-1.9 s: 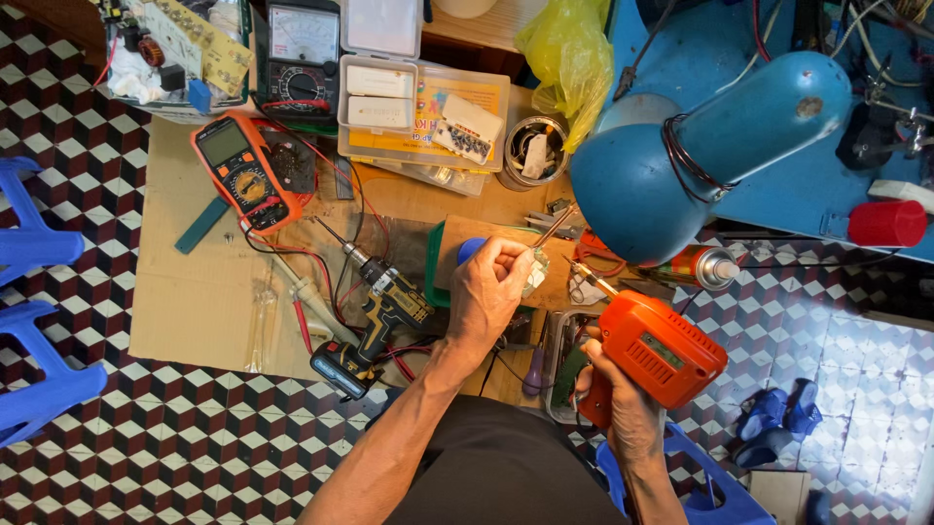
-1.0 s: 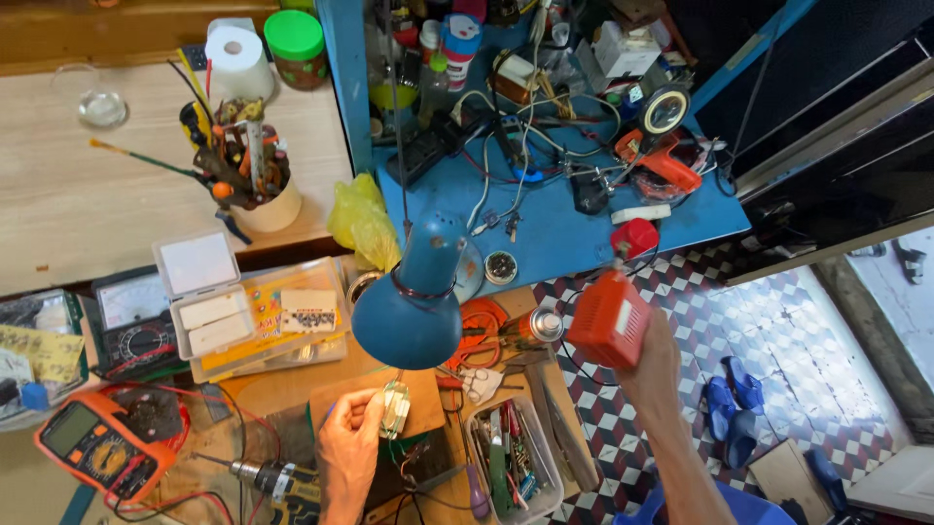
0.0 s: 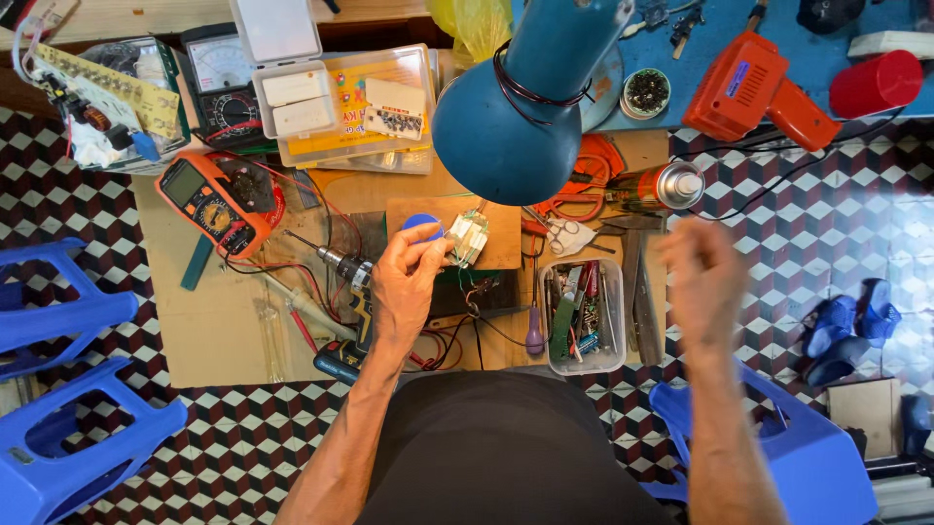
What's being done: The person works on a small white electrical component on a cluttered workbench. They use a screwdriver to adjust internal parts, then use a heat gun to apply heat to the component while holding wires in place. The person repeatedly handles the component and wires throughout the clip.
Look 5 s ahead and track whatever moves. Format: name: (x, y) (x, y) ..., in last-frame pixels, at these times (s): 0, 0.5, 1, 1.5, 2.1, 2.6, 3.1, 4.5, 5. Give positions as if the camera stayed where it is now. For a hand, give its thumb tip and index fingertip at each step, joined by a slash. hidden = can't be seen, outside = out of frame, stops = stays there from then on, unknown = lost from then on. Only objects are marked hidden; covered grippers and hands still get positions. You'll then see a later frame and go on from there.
left hand: (442, 246)/(438, 231) (397, 293)/(393, 275) (362, 320)/(369, 311) (357, 334)/(359, 320) (306, 345)/(318, 345) (358, 324)/(352, 308) (372, 324)/(363, 307) (386, 347)/(380, 330) (375, 338)/(374, 325)
right hand: (683, 237)/(675, 233) (581, 225)/(579, 224) (594, 307)/(589, 308) (589, 322)/(607, 319) (584, 349)/(596, 331) (601, 343)/(602, 332) (602, 329)/(607, 332) (554, 319)/(561, 320) (539, 337)/(542, 327)

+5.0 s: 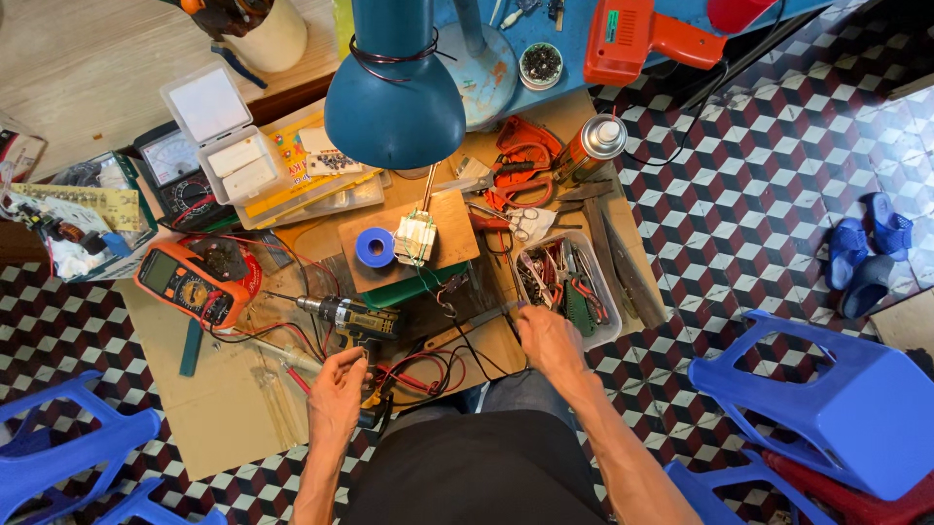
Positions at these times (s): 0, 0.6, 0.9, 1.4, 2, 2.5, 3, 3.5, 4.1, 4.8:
black and yellow cordless drill: (360, 330) (360, 330) (360, 330) (351, 337) (340, 351) (322, 359) stops
left hand: (361, 361)/(360, 352) (321, 380)/(335, 385) (312, 408)/(300, 415) (345, 391)/(343, 390) (294, 380)/(268, 379) (399, 405)/(395, 380) (392, 394)/(389, 378) (408, 394)/(399, 369) (500, 403)/(477, 381) (524, 406)/(502, 385)
right hand: (520, 319)/(522, 311) (519, 308)/(530, 316) (485, 337)/(488, 315) (485, 349)/(489, 325) (540, 357)/(546, 340) (549, 381)/(555, 364) (567, 373)/(576, 357) (585, 304)/(593, 289) (574, 323)/(582, 308) (593, 309)/(587, 291)

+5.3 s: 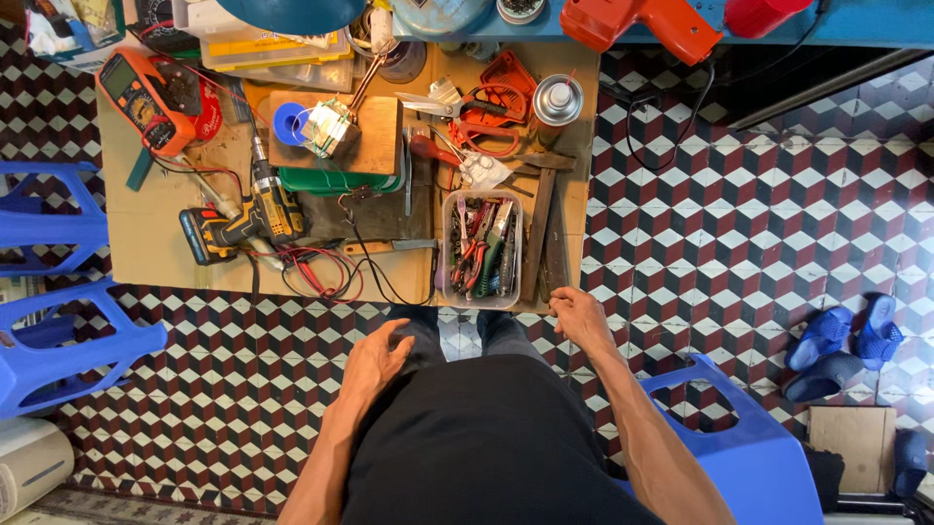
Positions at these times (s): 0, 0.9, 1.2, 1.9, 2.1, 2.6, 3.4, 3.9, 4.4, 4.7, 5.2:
small white transformer with copper leads: (328, 128) (328, 128) (328, 128) (330, 157) (333, 160) (320, 146) (317, 148) (315, 150) (256, 122) (273, 124) (273, 121)
wooden block: (334, 133) (334, 133) (334, 133) (342, 160) (344, 163) (337, 157) (336, 163) stops
green-lidded plastic box: (341, 159) (341, 159) (341, 159) (350, 175) (352, 174) (345, 168) (343, 163) stops
blue solder spool: (292, 124) (292, 124) (292, 124) (299, 158) (303, 160) (298, 154) (301, 165) (304, 163) (279, 153) (262, 146) (262, 146)
metal tweezers: hidden hidden hidden hidden hidden hidden (429, 233) (419, 201) (378, 147) (374, 153) (381, 157)
left hand: (410, 342)/(403, 321) (287, 184)/(259, 152) (283, 157)/(293, 153) (287, 150)/(289, 140) (281, 145)/(287, 134) (297, 216)/(275, 112) (298, 211)/(268, 119) (295, 208)/(271, 112) (307, 151)/(292, 124) (328, 150)/(307, 123) (328, 150)/(305, 124)
right hand: (554, 300)/(552, 295) (479, 253)/(477, 259) (453, 182)/(462, 174) (392, 149)/(406, 135) (405, 156)/(414, 145) (439, 242)/(441, 209) (422, 252)/(436, 236) (398, 214)/(415, 199) (374, 158)/(381, 161) (370, 158)/(378, 163) (382, 164)/(385, 171)

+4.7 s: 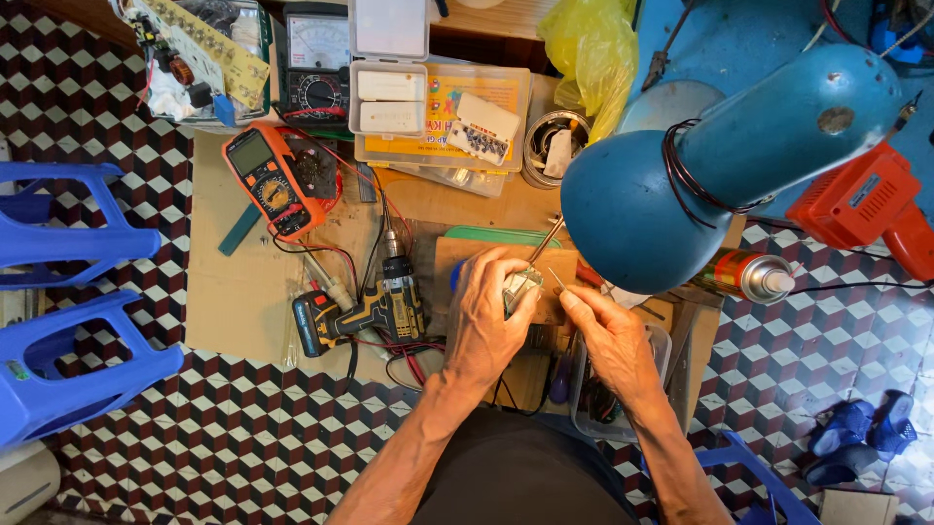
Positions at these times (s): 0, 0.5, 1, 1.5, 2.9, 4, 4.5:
right hand: (566, 299)/(559, 293) (568, 298)/(558, 296) (561, 295)/(557, 299) (563, 295)/(558, 300) (565, 295)/(552, 308) (561, 293)/(553, 314) (559, 296)/(552, 306)

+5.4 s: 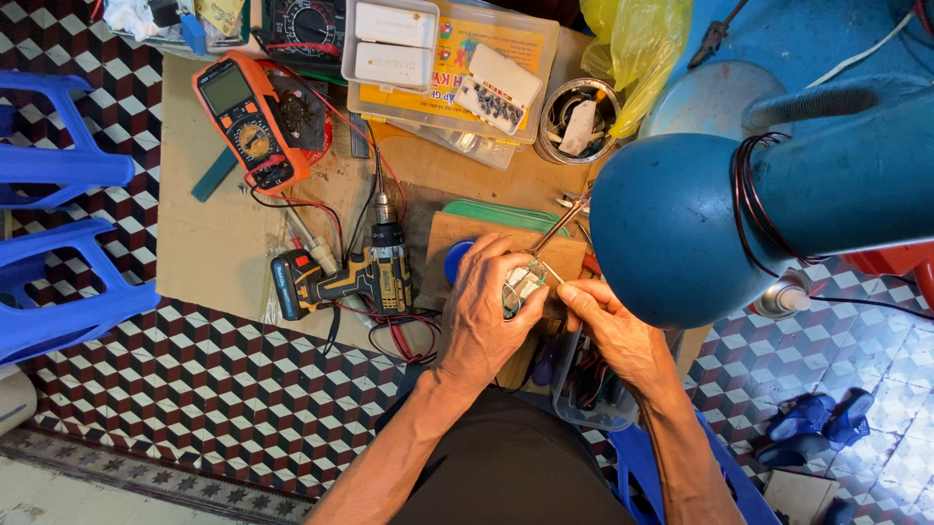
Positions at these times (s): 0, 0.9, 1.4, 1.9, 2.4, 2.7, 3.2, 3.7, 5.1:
metal tweezers: (559, 280) (559, 279) (560, 277) (573, 232) (570, 240) (567, 238) (568, 253) (564, 257) (564, 240)
left hand: (539, 292)/(523, 257) (540, 291)/(521, 257) (533, 294)/(513, 259) (529, 283)/(517, 262) (526, 281)/(520, 262) (526, 279)/(524, 264) (524, 274)/(511, 256) stops
right hand: (567, 290)/(557, 296) (567, 289)/(558, 292) (567, 288)/(562, 302) (582, 278)/(584, 290) (550, 252)/(555, 265) (550, 253)/(555, 260) (548, 267)/(550, 263) (546, 278)/(540, 267) (546, 260)/(546, 271)

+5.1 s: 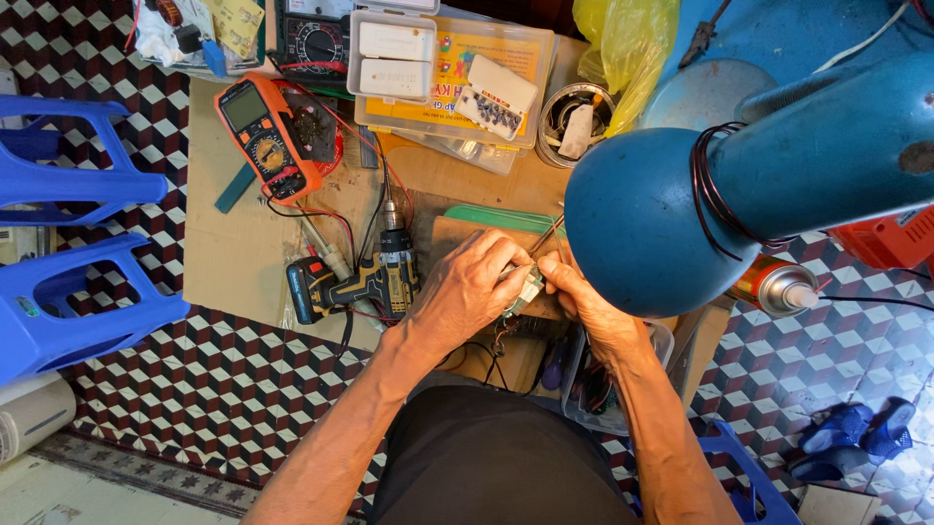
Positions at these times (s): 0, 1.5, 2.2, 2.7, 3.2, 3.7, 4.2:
left hand: (523, 271)/(519, 263) (514, 265)/(520, 252) (502, 264)/(499, 253) (474, 245)/(479, 208) (523, 272)/(515, 261) (533, 265)/(519, 261) (531, 264)/(519, 260)

